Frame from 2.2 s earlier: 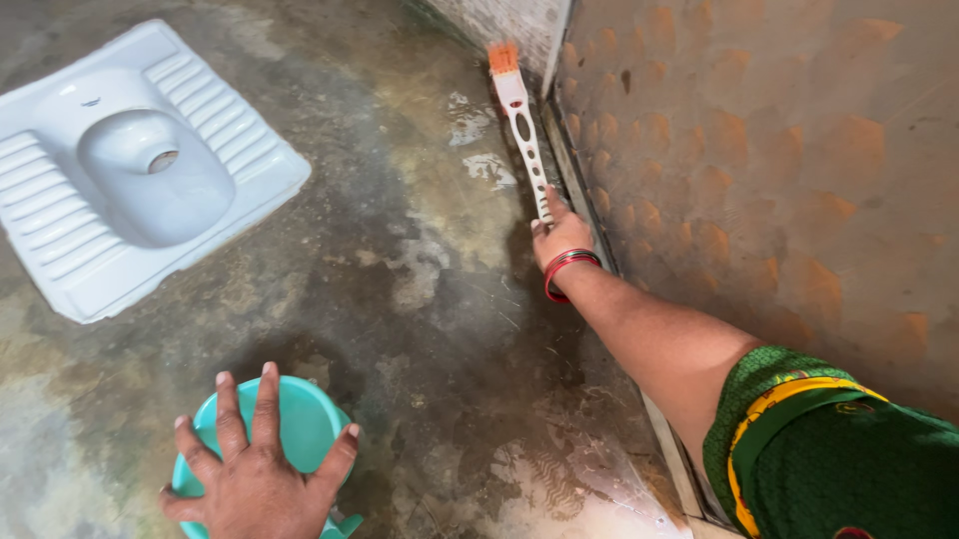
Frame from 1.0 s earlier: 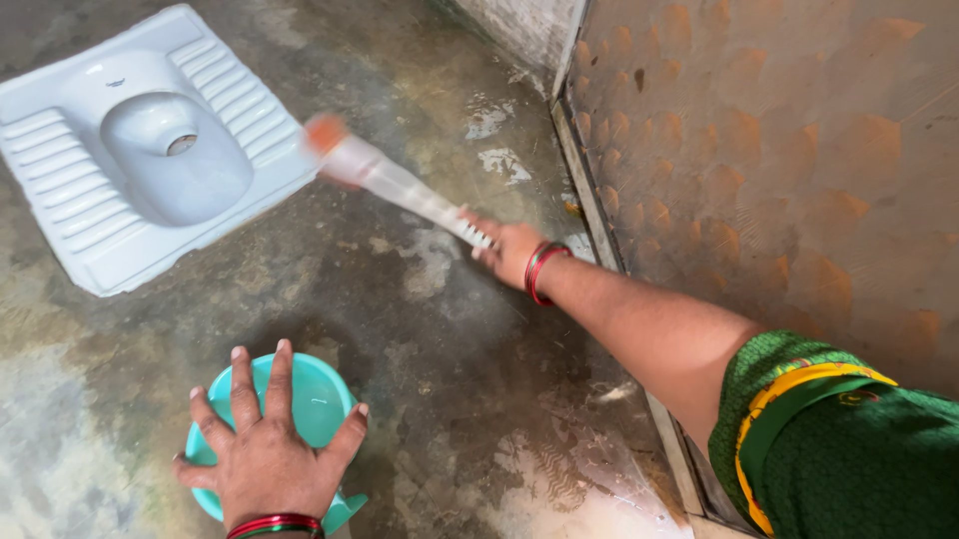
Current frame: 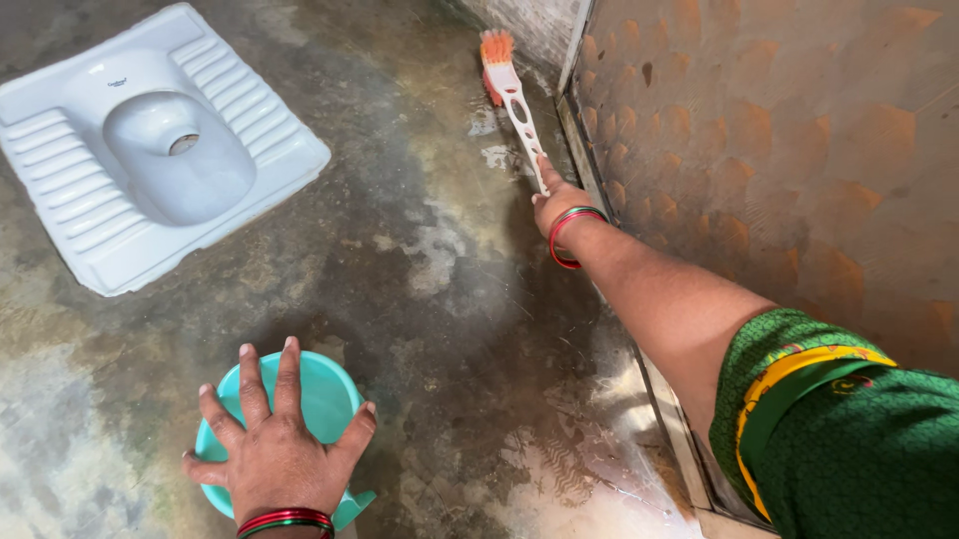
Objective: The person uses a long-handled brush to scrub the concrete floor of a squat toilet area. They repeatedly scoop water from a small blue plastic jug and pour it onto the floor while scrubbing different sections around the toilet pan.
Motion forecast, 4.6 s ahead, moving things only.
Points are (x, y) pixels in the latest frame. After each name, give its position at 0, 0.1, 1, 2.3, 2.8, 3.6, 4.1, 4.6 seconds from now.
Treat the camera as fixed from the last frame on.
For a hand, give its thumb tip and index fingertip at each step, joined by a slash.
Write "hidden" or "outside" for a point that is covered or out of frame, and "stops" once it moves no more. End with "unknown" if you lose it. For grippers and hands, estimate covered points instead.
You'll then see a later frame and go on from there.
white long-handled brush with orange bristles: (521, 120) (533, 122) (388, 198) (401, 198) (537, 142) (396, 263) (342, 225) (367, 235)
left hand: (369, 415)/(292, 340) (371, 418)/(291, 343) (368, 414)/(288, 343) (371, 410)/(290, 341) (371, 410)/(290, 342) (266, 402)/(277, 390) (457, 186)/(435, 118) (379, 370)/(303, 313)
right hand: (536, 197)/(540, 153) (551, 203)/(556, 161) (476, 263)/(451, 231) (466, 273)/(454, 229) (561, 232)/(565, 186) (515, 328)/(471, 288) (495, 296)/(449, 269) (463, 301)/(445, 251)

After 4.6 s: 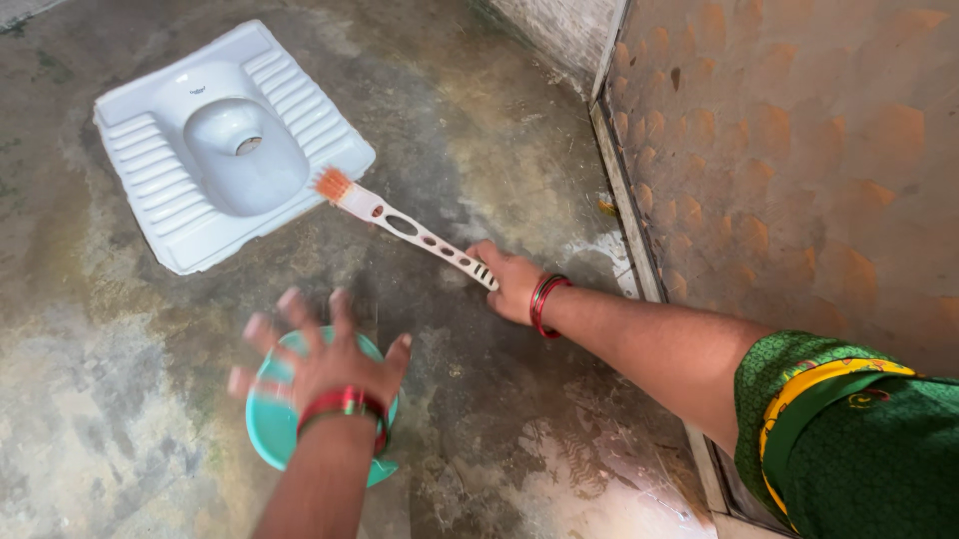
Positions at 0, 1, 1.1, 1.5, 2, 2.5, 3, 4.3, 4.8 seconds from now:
white long-handled brush with orange bristles: (408, 228) (582, 128) (576, 128) (518, 135) (499, 138) (580, 123) (421, 194) (433, 195) (444, 190)
left hand: (409, 347)/(346, 292) (400, 361)/(320, 316) stops
right hand: (493, 293)/(478, 246) (591, 211)/(605, 166) (579, 214)/(593, 168) (533, 215)/(540, 169) (511, 219)/(509, 177) (593, 208)/(600, 163) (495, 254)/(470, 213) (503, 261)/(481, 217) (516, 253)/(499, 207)

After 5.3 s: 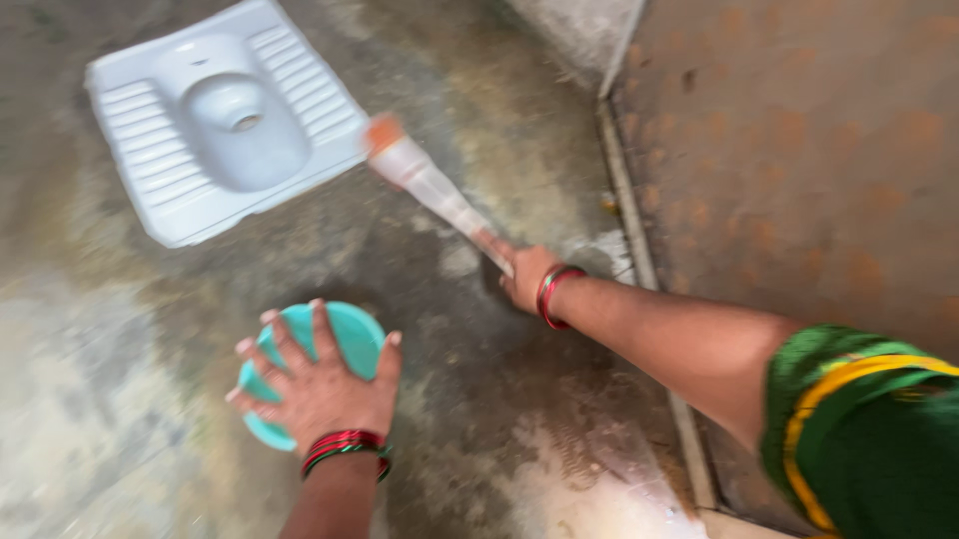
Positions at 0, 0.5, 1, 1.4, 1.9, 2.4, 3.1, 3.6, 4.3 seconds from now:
white long-handled brush with orange bristles: (441, 196) (472, 179) (351, 254) (277, 325) (208, 347) (202, 389) (155, 376) (89, 463) outside
left hand: (395, 339)/(312, 304) (297, 349)/(310, 344) (325, 288)/(302, 256) (227, 411)/(232, 351) outside (217, 511)/(229, 486) (195, 513)/(115, 477) outside/(117, 502) outside/(168, 493)
right hand: (509, 279)/(490, 231) (528, 274)/(511, 220) (458, 317)/(414, 277) (415, 358)/(361, 320) (343, 398)/(295, 357) (354, 431)/(302, 394) (281, 438)/(234, 391) (276, 463)/(217, 434) (196, 438)/(115, 415)

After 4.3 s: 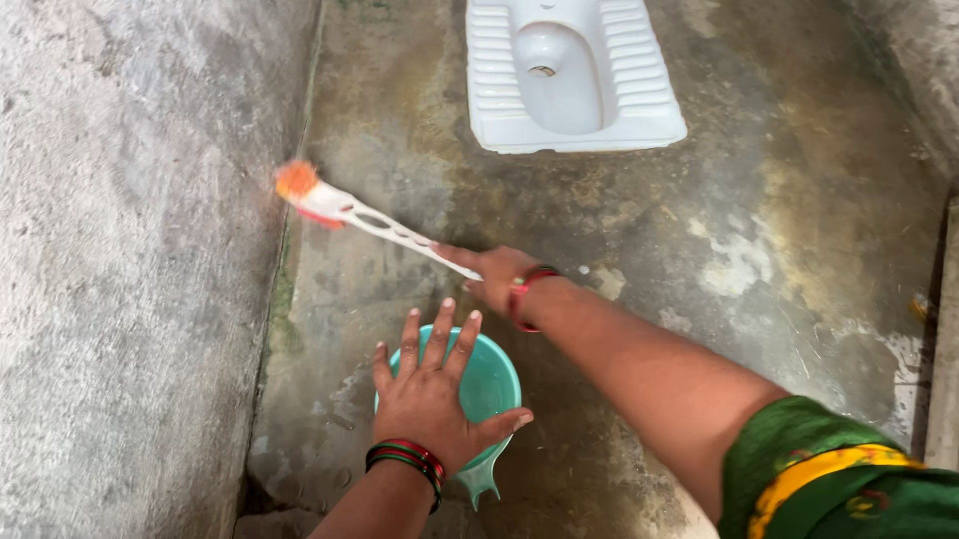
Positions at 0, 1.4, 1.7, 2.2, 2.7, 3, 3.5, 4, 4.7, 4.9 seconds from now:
white long-handled brush with orange bristles: (378, 225) (377, 247) (369, 210) (372, 204) (404, 267) (487, 214) (440, 241) (375, 234) (436, 231) (387, 311)
right hand: (470, 291)/(436, 248) (479, 300)/(443, 261) (448, 283)/(425, 238) (449, 282)/(427, 240) (502, 333)/(478, 294) (535, 309)/(524, 260) (519, 325)/(498, 280) (471, 300)/(434, 262) (511, 315)/(492, 273) (525, 343)/(481, 313)

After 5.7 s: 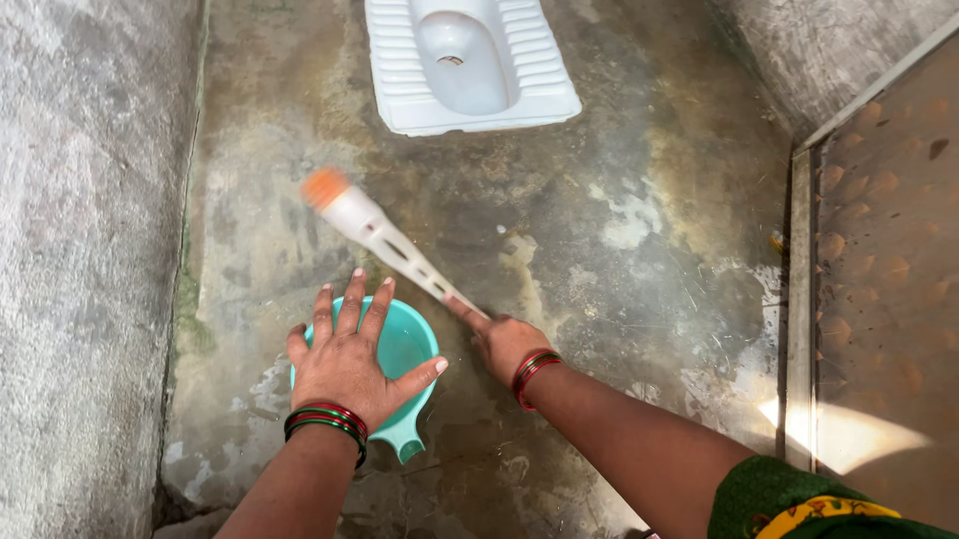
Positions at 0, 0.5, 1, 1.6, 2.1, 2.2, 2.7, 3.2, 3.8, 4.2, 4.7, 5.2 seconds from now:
white long-handled brush with orange bristles: (397, 252) (428, 251) (432, 253) (441, 240) (269, 272) (320, 259) (297, 308) (274, 227) (404, 204) (376, 189) (274, 231) (200, 287)
left hand: (444, 367)/(386, 277) (441, 367)/(385, 277) (389, 322)/(362, 307) (256, 164)/(277, 168) (387, 268)/(336, 222) (405, 335)/(349, 272) (375, 362)/(348, 287) (359, 358)/(363, 286) (401, 341)/(354, 282) (374, 216)/(344, 218) (294, 252)/(296, 260) (223, 385)/(200, 333)
right hand: (480, 337)/(456, 290) (499, 347)/(480, 295) (489, 360)/(475, 301) (484, 331)/(472, 280) (418, 312)/(380, 284) (427, 297)/(387, 266) (450, 327)/(384, 302) (383, 287)/(343, 248) (462, 288)/(447, 246) (398, 234)/(391, 213) (322, 307)/(303, 263) (360, 353)/(336, 286)

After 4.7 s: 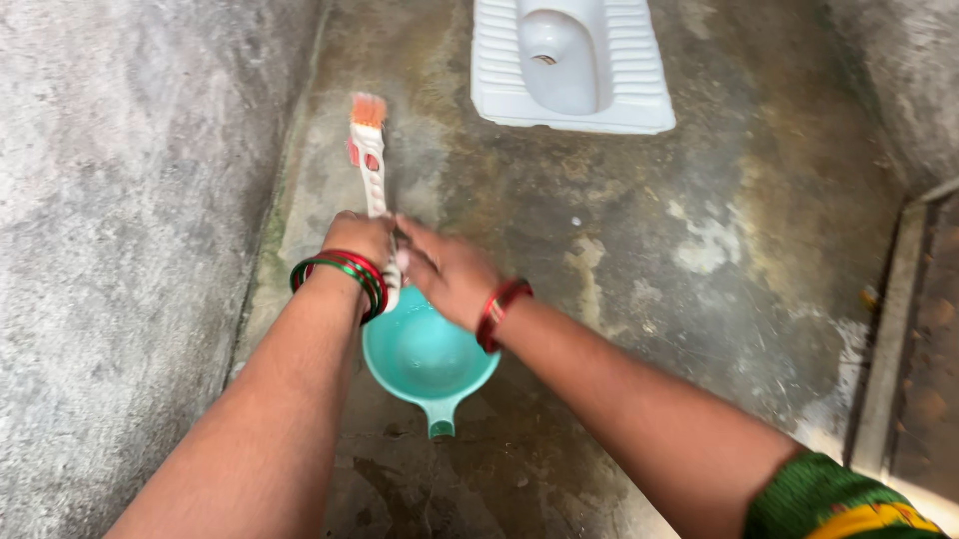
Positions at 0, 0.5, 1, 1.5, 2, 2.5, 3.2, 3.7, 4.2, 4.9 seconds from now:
white long-handled brush with orange bristles: (375, 195) (305, 233) (305, 257) (298, 163) (297, 205) (307, 282) (312, 259) (315, 151) (301, 197) (300, 183)
left hand: (389, 215)/(387, 224) (309, 321)/(297, 273) (326, 359)/(302, 311) (295, 240)/(287, 209) (294, 291)/(282, 263) (321, 409)/(300, 356) (315, 373)/(299, 326) (307, 226)/(300, 193) (300, 281)/(288, 249) (286, 258)/(275, 226)
right hand: (408, 266)/(397, 224) (433, 314)/(423, 249) (432, 313)/(418, 250) (431, 315)/(417, 252) (435, 311)/(420, 248) (435, 311)/(421, 249) (437, 311)/(423, 248) (439, 315)/(424, 252) (439, 310)/(422, 249) (430, 310)/(410, 252)

